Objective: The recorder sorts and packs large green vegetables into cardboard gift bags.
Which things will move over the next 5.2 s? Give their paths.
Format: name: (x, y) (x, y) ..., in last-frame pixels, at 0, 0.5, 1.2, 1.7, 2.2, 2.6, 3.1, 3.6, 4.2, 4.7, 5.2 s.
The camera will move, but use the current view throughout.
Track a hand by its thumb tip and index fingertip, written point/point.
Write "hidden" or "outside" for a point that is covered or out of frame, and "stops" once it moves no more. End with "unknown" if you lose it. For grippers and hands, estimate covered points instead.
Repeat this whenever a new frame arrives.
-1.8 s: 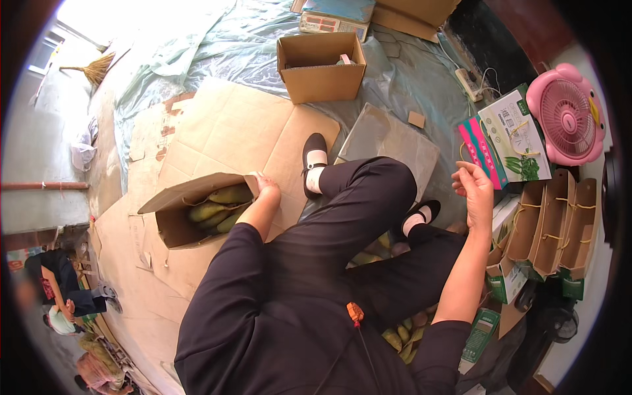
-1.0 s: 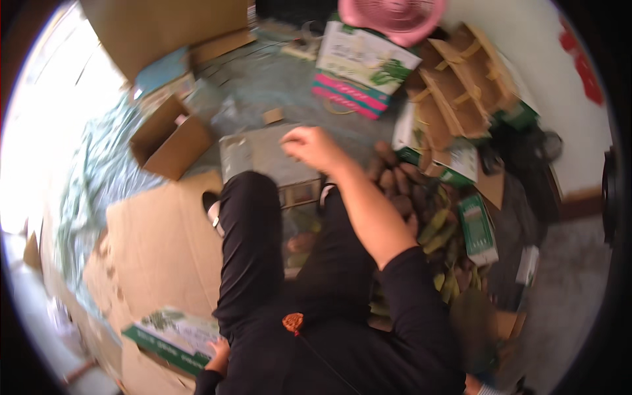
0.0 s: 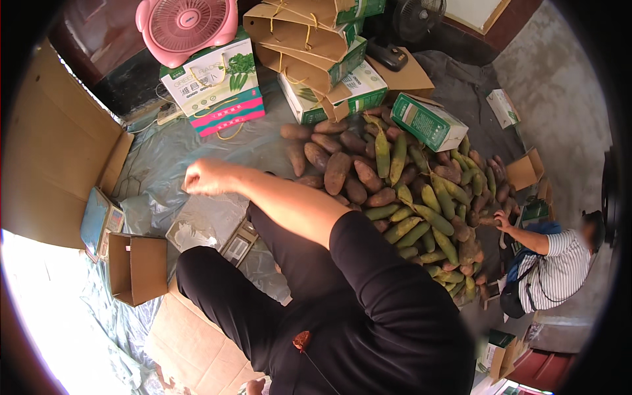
green and white gift bag with yellow handles: (429, 122) (429, 122) (424, 118) (427, 122) (424, 119) (429, 124) (439, 126) (438, 135) (399, 117) (213, 138) (183, 209)
left hand: (252, 374)/(249, 376) (176, 335)/(171, 333) (144, 267)/(141, 260) (159, 250)/(157, 242) (168, 249)/(167, 239) (177, 254)/(175, 246) (178, 255)/(177, 248) (176, 257)/(176, 251) (176, 268)/(176, 261) (169, 267)/(164, 256) (138, 258)/(140, 250)
right hand: (189, 191)/(190, 189) (366, 124)/(370, 120) (429, 133)/(436, 117) (433, 143)/(439, 136) (417, 117)/(418, 107) (400, 118)/(397, 110) (439, 131)/(440, 133) (461, 120)/(464, 115) (438, 66)/(437, 70) (213, 90)/(219, 85) (155, 195)/(158, 191)

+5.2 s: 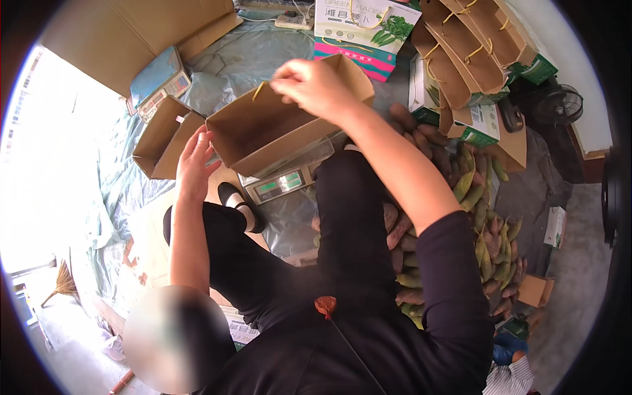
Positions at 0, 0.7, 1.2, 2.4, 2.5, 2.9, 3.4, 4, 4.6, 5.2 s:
large green radish: (408, 281) (408, 281) (403, 279) (424, 251) (433, 230) (442, 135) (316, 77) hidden hidden hidden
left hand: (201, 134)/(205, 126) (273, 153)/(272, 122) (248, 149)/(244, 138) (275, 133)/(270, 125) (266, 119)/(260, 106) (257, 99)/(258, 89) (265, 158)/(270, 139) (253, 158)/(257, 147) (257, 153)/(259, 145) (248, 161)/(251, 153)
right hand: (274, 83)/(276, 82) (403, 238)/(403, 236) (405, 266)/(407, 262) (431, 245)/(440, 236) (440, 226)/(449, 216) (459, 142)/(469, 128) (311, 82)/(314, 58) (292, 131)/(291, 125) (433, 191)/(433, 189) (448, 255)/(451, 250)

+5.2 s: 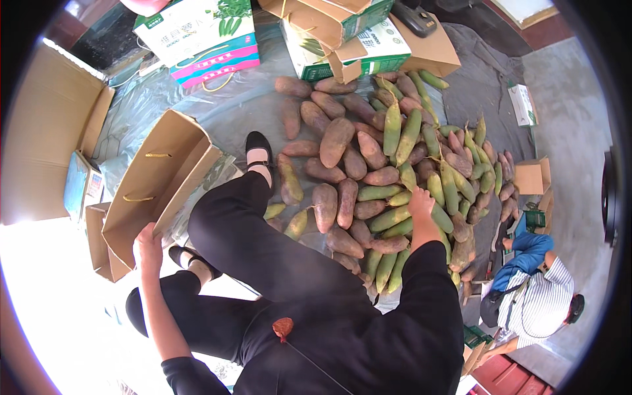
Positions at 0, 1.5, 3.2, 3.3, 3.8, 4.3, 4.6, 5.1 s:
green and white gift bag with yellow handles: (166, 188) (158, 202) (164, 187) (162, 190) (162, 192) (160, 193) (159, 192) (161, 185)
large green radish: (436, 214) (149, 187) (204, 185) (204, 185) (204, 185) (204, 185) hidden hidden
large green radish: (392, 128) (392, 128) (394, 131) (389, 132) (376, 115) (174, 157) (143, 206) (165, 184)
left hand: (158, 237)/(157, 229) (164, 242)/(168, 231) (161, 238)/(166, 231) (163, 239)/(167, 232) (167, 242)/(169, 231) (168, 240)/(169, 231) (160, 237)/(163, 227) (156, 232)/(154, 222)
right hand: (415, 198)/(417, 190) (143, 164)/(144, 172) (391, 103)/(394, 99) (391, 105)/(392, 104) (406, 94)/(399, 91) (145, 135)/(142, 144) (126, 179)/(123, 170) (339, 168)/(338, 164)

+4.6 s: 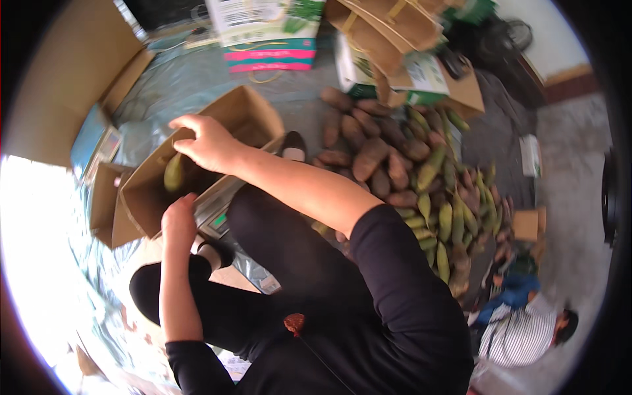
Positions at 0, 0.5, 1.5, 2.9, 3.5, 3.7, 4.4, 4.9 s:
large green radish: (176, 173) (202, 159) stops
large green radish: (425, 205) (425, 205) (420, 207) (253, 111) hidden hidden hidden (237, 151)
left hand: (190, 209)/(196, 199) (186, 202)/(187, 193) (180, 205)/(180, 196) (190, 201)/(196, 190) (189, 201)/(188, 190) (188, 199)/(187, 188) (183, 200)/(181, 188) (194, 208)/(196, 201)
right hand: (184, 136)/(181, 125) (375, 184)/(374, 180) (422, 226)/(424, 226) (294, 66)/(280, 73) (355, 161)/(352, 154) (406, 198)/(406, 193) (426, 230)/(431, 230) (426, 229)/(429, 225)

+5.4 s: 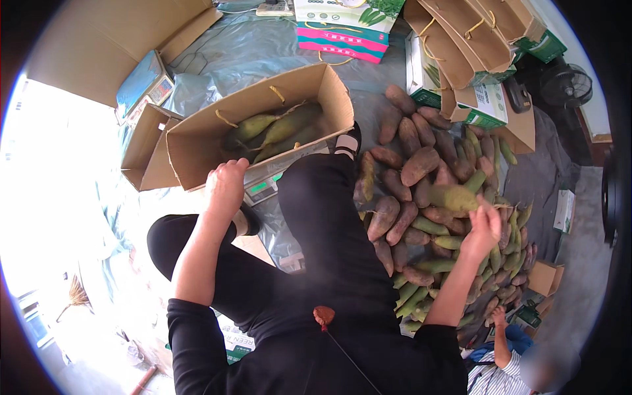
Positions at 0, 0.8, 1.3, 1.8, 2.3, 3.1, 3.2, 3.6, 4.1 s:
large green radish: (454, 198) (252, 126) hidden hidden hidden hidden hidden hidden hidden
reddish-brown radish: (418, 276) (418, 276) (418, 276) (412, 275) (418, 262) stops
large green radish: hidden hidden (450, 277) (450, 277) (450, 277) (450, 277) (458, 278) (447, 278) (465, 223)
left hand: (237, 175)/(243, 170) (232, 165)/(239, 156) (232, 157)/(231, 145) (230, 157)/(229, 147) (225, 155)/(225, 143) (218, 154)/(219, 142) (217, 156)/(219, 145) (218, 161)/(221, 151) (238, 166)/(238, 160)
right hand: (481, 209)/(484, 203) (276, 86)/(274, 73) (438, 245)/(439, 241) (417, 284)/(418, 282) (416, 274)/(424, 268) (450, 286)/(461, 278) (450, 287)/(462, 278) (442, 284)/(453, 278) (458, 226)/(477, 217)

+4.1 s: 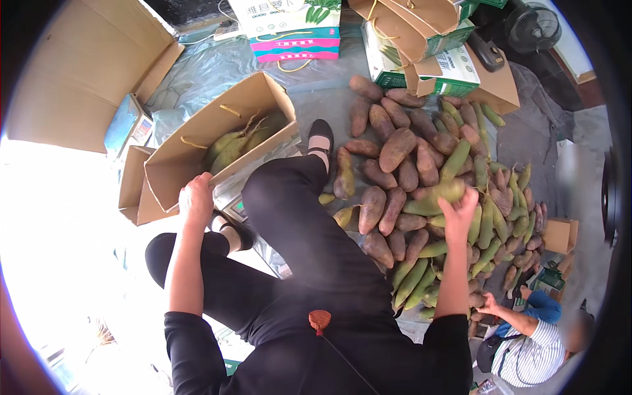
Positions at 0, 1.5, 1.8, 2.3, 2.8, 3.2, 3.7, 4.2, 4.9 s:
large green radish: hidden (472, 214) (471, 214) (460, 222) (470, 220) (461, 179) (314, 82) (242, 129) (235, 129)
left hand: (211, 187)/(210, 182) (198, 183)/(199, 179) (197, 184)/(197, 179) (196, 185)/(197, 179) (201, 184)/(202, 179) (205, 186)/(209, 174) (202, 187)/(204, 175) (202, 183)/(203, 173) (198, 178)/(198, 167)
right hand: (442, 200)/(461, 186) (466, 221)/(478, 211) (468, 220)/(479, 207) (457, 227)/(460, 216) (469, 225)/(481, 217) (486, 190)/(491, 184) (342, 77)/(353, 53) (246, 117)/(244, 94) (385, 213)/(386, 209)

